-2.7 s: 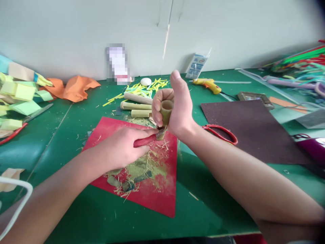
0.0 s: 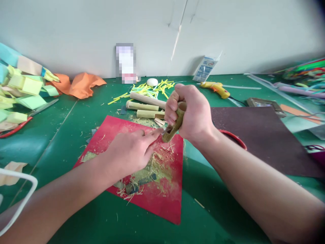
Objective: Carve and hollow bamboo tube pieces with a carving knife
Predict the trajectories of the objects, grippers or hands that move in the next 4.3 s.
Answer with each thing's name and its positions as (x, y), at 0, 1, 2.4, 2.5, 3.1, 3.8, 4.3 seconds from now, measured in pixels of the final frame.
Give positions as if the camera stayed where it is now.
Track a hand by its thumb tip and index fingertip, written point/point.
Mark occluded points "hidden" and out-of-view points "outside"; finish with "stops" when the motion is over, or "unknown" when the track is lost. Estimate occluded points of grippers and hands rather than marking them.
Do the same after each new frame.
red-handled carving knife: (151, 141) (152, 139) (151, 138) (151, 138) (150, 142) (151, 133) (142, 115)
notched bamboo tube: (176, 123) (177, 122) (179, 120) (179, 121) (177, 122) (180, 115) (177, 110)
left hand: (151, 143)/(161, 129) (152, 143)/(162, 128) (154, 141)/(164, 125) (154, 141)/(164, 125) (155, 144)/(163, 130) (150, 137)/(153, 124) (159, 123)/(146, 121)
right hand: (183, 74)/(178, 108) (176, 83)/(181, 104) (181, 80)/(184, 103) (182, 79)/(185, 103) (178, 82)/(182, 107) (199, 70)/(199, 94) (211, 75)/(210, 92)

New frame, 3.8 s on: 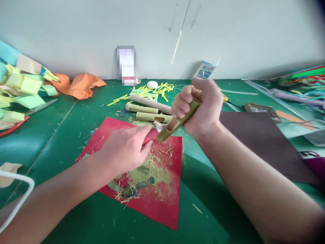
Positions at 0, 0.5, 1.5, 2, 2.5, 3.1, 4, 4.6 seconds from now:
red-handled carving knife: (150, 136) (141, 118) (118, 96) (117, 119) (130, 149) (134, 149) (145, 144) (150, 145)
notched bamboo tube: (179, 120) (176, 114) (161, 117) (163, 124) (164, 134) (163, 134) (169, 126) (168, 130)
left hand: (148, 140)/(152, 127) (158, 127)/(145, 124) (135, 102)/(133, 96) (122, 123)/(119, 120) (131, 150)/(134, 148) (140, 151)/(153, 143) (149, 146)/(158, 135) (147, 150)/(152, 137)
right hand: (198, 76)/(198, 99) (209, 81)/(208, 98) (149, 115)/(149, 105) (149, 112)/(156, 109) (166, 113)/(154, 115) (165, 113)/(153, 113) (172, 111)/(164, 109) (170, 101)/(168, 123)

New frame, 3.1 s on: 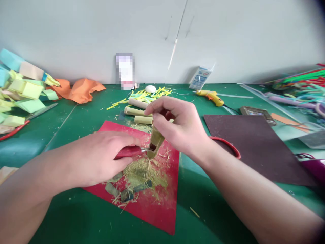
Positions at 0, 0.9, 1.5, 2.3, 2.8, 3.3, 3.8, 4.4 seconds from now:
red-handled carving knife: (130, 152) (141, 147) (146, 148) (144, 147) (142, 147) (142, 146) (145, 142) (138, 136)
notched bamboo tube: (157, 137) (164, 130) (162, 134) (163, 132) (162, 133) (163, 134) (164, 133) (168, 131)
left hand: (136, 154)/(149, 146) (145, 149)/(154, 138) (144, 153)/(149, 140) (144, 148)/(151, 135) (145, 150)/(152, 139) (145, 148)/(150, 138) (148, 144)/(151, 135) (140, 138)/(148, 132)
right hand: (159, 118)/(148, 117) (166, 115)/(159, 113) (164, 106)/(162, 126) (163, 104)/(165, 121) (165, 102)/(164, 123) (161, 104)/(166, 123) (165, 101)/(165, 122) (166, 99)/(171, 123)

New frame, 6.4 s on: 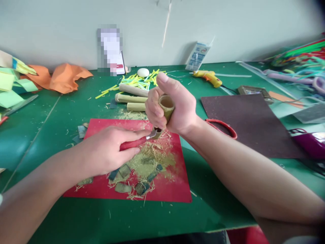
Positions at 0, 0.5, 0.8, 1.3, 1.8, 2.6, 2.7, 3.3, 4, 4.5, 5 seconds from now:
red-handled carving knife: (135, 143) (137, 143) (140, 143) (139, 138) (138, 142) (138, 140) (135, 139) (142, 143) (134, 136) (131, 130) (127, 134)
left hand: (142, 147)/(153, 132) (144, 148)/(150, 129) (147, 146)/(154, 129) (143, 141)/(153, 124) (143, 145)/(154, 129) (146, 144)/(154, 128) (142, 142)/(151, 128) (150, 146)/(159, 130) (135, 142)/(148, 124) (141, 131)/(147, 121) (138, 128)/(148, 129)
right hand: (156, 70)/(159, 112) (160, 71)/(160, 111) (163, 66)/(164, 107) (160, 69)/(162, 110) (159, 69)/(165, 110) (158, 70)/(162, 113) (158, 70)/(162, 113) (159, 70)/(160, 111) (156, 80)/(155, 108) (159, 79)/(158, 104) (154, 82)/(154, 108)

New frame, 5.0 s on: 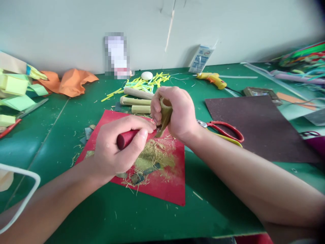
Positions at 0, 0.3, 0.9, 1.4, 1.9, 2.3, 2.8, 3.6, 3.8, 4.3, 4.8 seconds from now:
red-handled carving knife: (133, 136) (136, 137) (129, 135) (143, 150) (141, 151) (130, 136) (132, 126) (138, 137) (140, 138) (137, 134) (134, 134)
left hand: (144, 130)/(153, 131) (149, 131)/(157, 135) (143, 127)/(151, 133) (157, 144)/(165, 148) (154, 144)/(158, 151) (145, 136)/(152, 137) (139, 125)/(139, 122) (146, 142)/(147, 132) (147, 143)/(150, 132) (148, 139)/(152, 128) (137, 138)/(149, 127)
right hand: (160, 87)/(160, 111) (161, 91)/(159, 112) (159, 93)/(160, 112) (160, 91)/(161, 113) (155, 93)/(160, 115) (155, 88)/(160, 114) (156, 89)/(161, 113) (158, 88)/(160, 113) (159, 88)/(160, 112) (156, 91)/(161, 112) (156, 89)/(158, 112)

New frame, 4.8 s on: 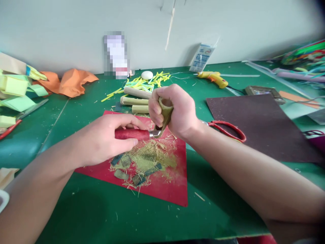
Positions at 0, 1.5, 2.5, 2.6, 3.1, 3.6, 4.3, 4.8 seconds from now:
red-handled carving knife: (135, 135) (137, 126) (132, 124) (131, 125) (131, 135) (133, 138) (135, 142) (139, 139)
notched bamboo tube: (164, 117) (169, 113) (168, 113) (168, 113) (171, 116) (172, 117) stops
left hand: (138, 139)/(150, 127) (141, 131)/(143, 116) (137, 128)/(137, 114) (137, 129)/(139, 115) (141, 138)/(146, 121) unknown
right hand: (157, 88)/(159, 112) (172, 71)/(166, 98) (167, 72)/(163, 102) (167, 70)/(163, 100) (177, 53)/(169, 99) (175, 58)/(167, 103) (177, 58)/(166, 105) (175, 57)/(165, 106)

